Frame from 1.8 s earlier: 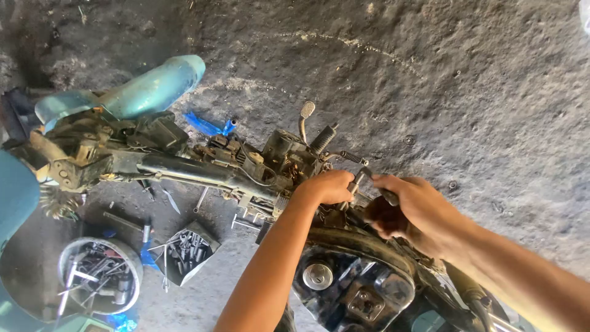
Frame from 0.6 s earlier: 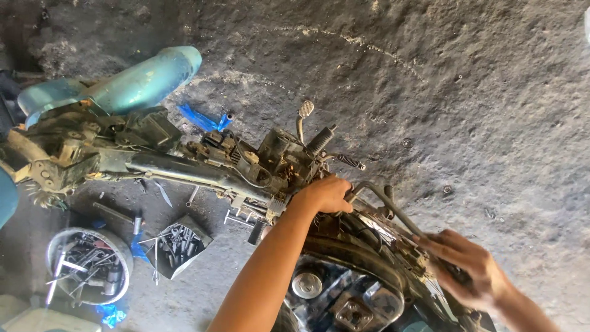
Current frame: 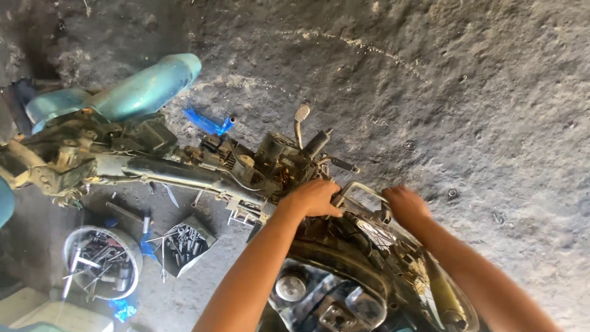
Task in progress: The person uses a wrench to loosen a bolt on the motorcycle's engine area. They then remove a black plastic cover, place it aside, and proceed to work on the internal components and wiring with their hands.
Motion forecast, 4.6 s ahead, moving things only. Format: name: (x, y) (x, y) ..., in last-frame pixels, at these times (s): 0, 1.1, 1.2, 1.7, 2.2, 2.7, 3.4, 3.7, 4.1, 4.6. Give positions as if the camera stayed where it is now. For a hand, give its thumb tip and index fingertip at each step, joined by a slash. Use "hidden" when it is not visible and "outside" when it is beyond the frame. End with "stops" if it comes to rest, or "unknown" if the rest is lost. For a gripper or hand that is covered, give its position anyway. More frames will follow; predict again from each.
L-shaped metal socket wrench: (373, 194) (400, 156) (418, 150) (389, 154) (380, 156) (376, 143) (383, 158) (376, 154) (387, 155) (390, 160)
left hand: (338, 217)/(333, 204) (350, 212)/(337, 199) (350, 212)/(339, 194) (351, 210)/(340, 207) (349, 215)/(334, 211) (350, 211)/(334, 206) (350, 213)/(337, 204) stops
right hand: (395, 206)/(389, 196) (378, 153)/(375, 147) (405, 120)/(402, 117) (417, 94)/(407, 103) (391, 100)/(381, 110) (429, 87)/(416, 108) (414, 87)/(402, 102) (428, 105)/(415, 105) (422, 101)/(415, 110) (403, 104)/(419, 109)

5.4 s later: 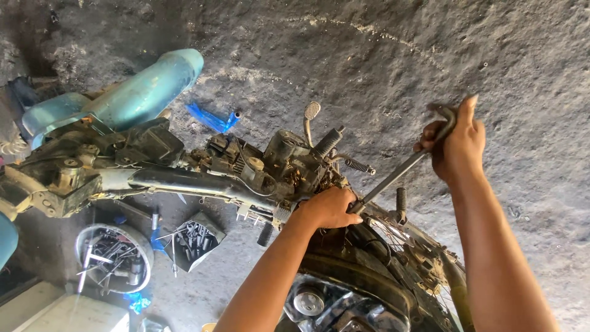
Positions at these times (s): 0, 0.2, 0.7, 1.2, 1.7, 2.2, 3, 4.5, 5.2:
L-shaped metal socket wrench: (409, 162) (412, 165) (400, 154) (410, 166) (413, 168) (418, 167) (415, 171) (412, 158) (441, 165)
left hand: (358, 223)/(347, 213) (359, 223)/(348, 217) (359, 223)/(351, 208) (360, 227)/(352, 217) (358, 228)/(356, 209) (358, 229)/(358, 205) (356, 231)/(360, 200) (354, 234)/(360, 203) (363, 228)/(353, 222)
right hand: (476, 96)/(431, 108) (422, 116)/(435, 105) (473, 110)/(451, 106) (467, 107)/(455, 111) (449, 100)/(444, 106) (453, 101)/(440, 114) (456, 100)/(449, 111) (374, 205)/(371, 200) (385, 209)/(374, 203)

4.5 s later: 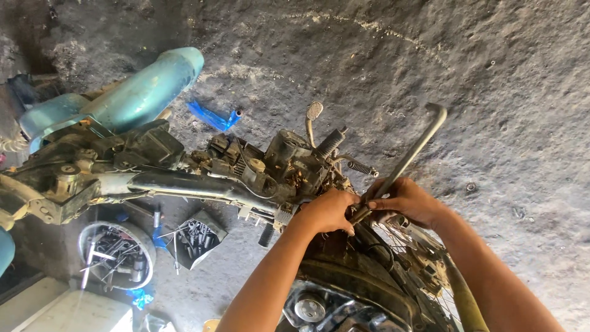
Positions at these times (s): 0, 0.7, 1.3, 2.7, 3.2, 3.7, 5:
L-shaped metal socket wrench: (408, 157) (437, 165) (385, 158) (436, 218) (362, 277) (317, 312) hidden
left hand: (351, 235)/(357, 203) (360, 229)/(350, 221) (354, 232)/(348, 207) (216, 246)/(228, 248) (312, 278)/(314, 272) (290, 307)/(294, 298) outside
right hand: (371, 205)/(367, 200) (382, 209)/(371, 203) (375, 192)/(370, 191) (419, 289)/(413, 273) unknown

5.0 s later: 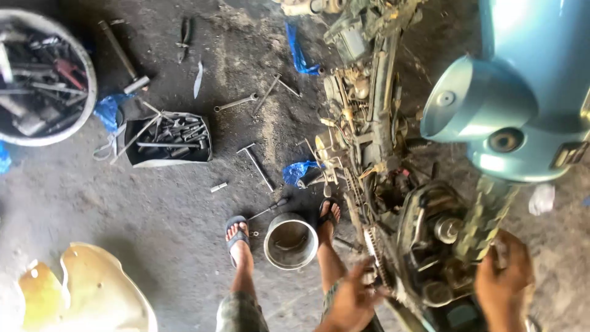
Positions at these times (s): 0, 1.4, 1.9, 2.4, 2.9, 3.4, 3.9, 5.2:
black motorcycle fuel tank (cover): (442, 254) (461, 228) (460, 201) (470, 196) (486, 191) (486, 190) (479, 187) (467, 176)
right hand: (489, 244)/(497, 234) (515, 206)/(514, 205) (507, 174)/(496, 190) (517, 173)/(503, 191) (526, 175)/(508, 182) (530, 169)/(515, 185) (520, 164)/(504, 170) (499, 151)/(488, 167)

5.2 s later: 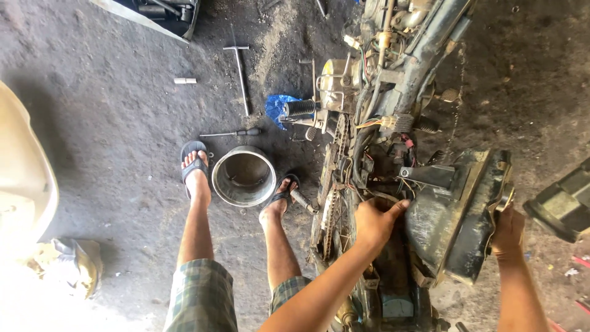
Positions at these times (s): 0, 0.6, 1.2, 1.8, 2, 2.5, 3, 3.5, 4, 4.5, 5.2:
black motorcycle fuel tank (cover): (458, 216) (449, 212) (449, 217) (453, 216) (450, 218) (442, 224) (440, 206) (438, 195) (440, 182) (449, 188) (484, 237)
left hand: (404, 201)/(392, 207) (385, 194)/(399, 196) (381, 205)/(393, 187) (381, 207)/(377, 196) (366, 206)/(378, 189) (368, 203)/(363, 202) (373, 215)/(378, 202) (373, 208)/(374, 199) (369, 203)/(372, 195) (321, 245)/(328, 228) (261, 241)/(268, 238)
right hand: (508, 203)/(487, 215) (472, 206)/(477, 202) (495, 206)/(485, 200) (516, 207)/(500, 199) (515, 205)/(497, 197) (498, 206)/(483, 188) (487, 183)/(476, 198) (471, 171)/(467, 191) (483, 158)/(469, 169) (513, 229)/(502, 221) (300, 285)/(302, 275)

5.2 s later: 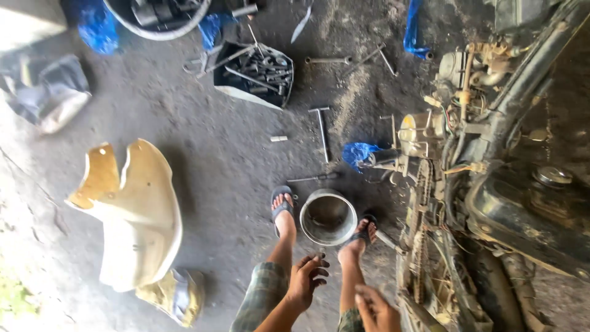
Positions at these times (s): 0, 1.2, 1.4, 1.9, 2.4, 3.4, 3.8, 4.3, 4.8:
black motorcycle fuel tank (cover): (535, 212) (402, 129) (401, 133) (395, 120) (409, 138) (475, 210) (490, 213) (500, 213) (503, 214)
black-handled screwdriver: (315, 178) (315, 178) (315, 178) (305, 156) (315, 180) outside (541, 300) (527, 274) (511, 263)
left hand: (316, 259)/(322, 256) (396, 171)/(432, 122) (398, 171)/(436, 130) (394, 166)/(429, 123) (404, 180)/(441, 140) (417, 202)/(454, 151) (411, 192)/(449, 144) (412, 189)/(448, 139) (402, 182)/(445, 132)
right hand: (362, 297)/(362, 287) (279, 175)/(279, 177) (279, 156)/(292, 158) (296, 136)/(288, 154) (297, 150)/(289, 147) (374, 236)/(389, 227) (384, 223)/(399, 213) (377, 206)/(403, 200) (371, 202)/(394, 198)

